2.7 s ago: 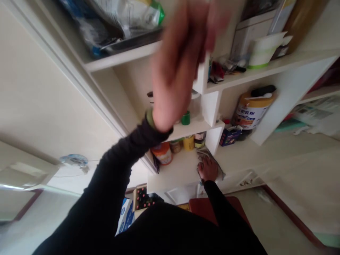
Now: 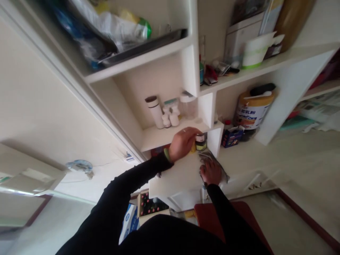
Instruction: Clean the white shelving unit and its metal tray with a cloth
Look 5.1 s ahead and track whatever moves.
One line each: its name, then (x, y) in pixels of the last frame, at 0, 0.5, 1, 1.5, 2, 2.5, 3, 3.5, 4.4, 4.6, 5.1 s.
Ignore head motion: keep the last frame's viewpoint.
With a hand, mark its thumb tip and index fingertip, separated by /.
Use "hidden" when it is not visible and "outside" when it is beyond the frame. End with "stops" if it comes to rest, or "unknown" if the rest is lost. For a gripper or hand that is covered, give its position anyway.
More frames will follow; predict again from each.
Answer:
grey cleaning cloth: (215, 164) (215, 164) (215, 164) (214, 165) (215, 164) (203, 149) (208, 136) (194, 141) (194, 136) (188, 145) (195, 158)
left hand: (193, 132)/(204, 132) (200, 122)/(204, 120) (202, 123)/(202, 123) (165, 126)/(168, 127) (151, 125)/(152, 122) (168, 132)/(170, 128) (170, 128)/(171, 128) (168, 125)/(170, 128) (161, 133)/(157, 127) (162, 133)/(157, 127) (165, 133)/(161, 128)
right hand: (203, 164)/(205, 161) (204, 166)/(206, 161) (204, 166)/(205, 161) (204, 166)/(205, 161) (202, 165)/(205, 161) (208, 148)/(211, 142) (184, 130)/(182, 127) (182, 133)/(181, 129) (194, 136)/(186, 131) (189, 145)/(182, 139) unknown

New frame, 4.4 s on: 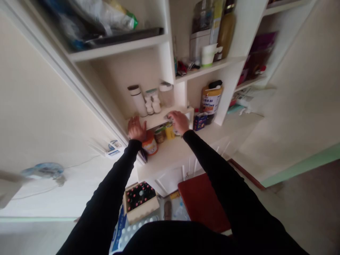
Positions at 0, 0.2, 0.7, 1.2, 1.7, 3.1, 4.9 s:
grey cleaning cloth: (173, 122) (169, 130) (175, 142) (179, 151) (153, 173) (197, 148) hidden
left hand: (144, 121)/(140, 117) (146, 121)/(140, 117) (148, 122)/(143, 118) (148, 123)/(146, 119) (148, 123)/(146, 119) (151, 121)/(145, 118) unknown
right hand: (173, 122)/(166, 118) (170, 130)/(164, 126) unknown

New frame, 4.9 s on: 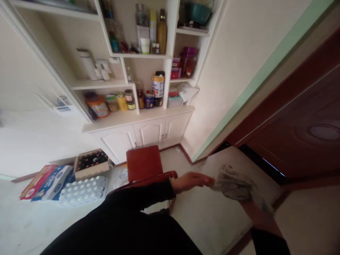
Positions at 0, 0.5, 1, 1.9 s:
grey cleaning cloth: (236, 184) (207, 140) (195, 130) (154, 116)
left hand: (211, 181)/(216, 185) (201, 146)/(198, 144) (199, 133)/(194, 132) (159, 123)/(158, 126)
right hand: (237, 182)/(230, 171) (216, 133)/(213, 136) unknown

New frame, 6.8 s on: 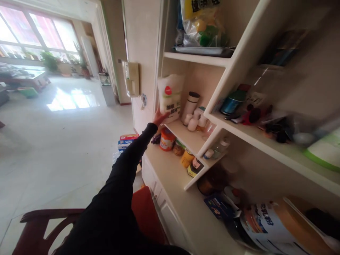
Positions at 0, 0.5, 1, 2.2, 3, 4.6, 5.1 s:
grey cleaning cloth: hidden hidden (208, 238) outside outside outside outside

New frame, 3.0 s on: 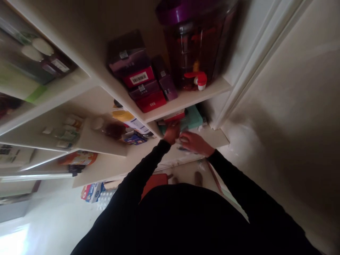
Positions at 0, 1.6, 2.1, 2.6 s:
grey cleaning cloth: (186, 144) (216, 179) (173, 195) (148, 247)
left hand: (178, 129)/(181, 125) (185, 175)/(184, 165) (161, 210)/(160, 202) unknown
right hand: (182, 143)/(179, 140) (207, 166)/(202, 167) (172, 189)/(176, 197) (142, 242)/(150, 229)

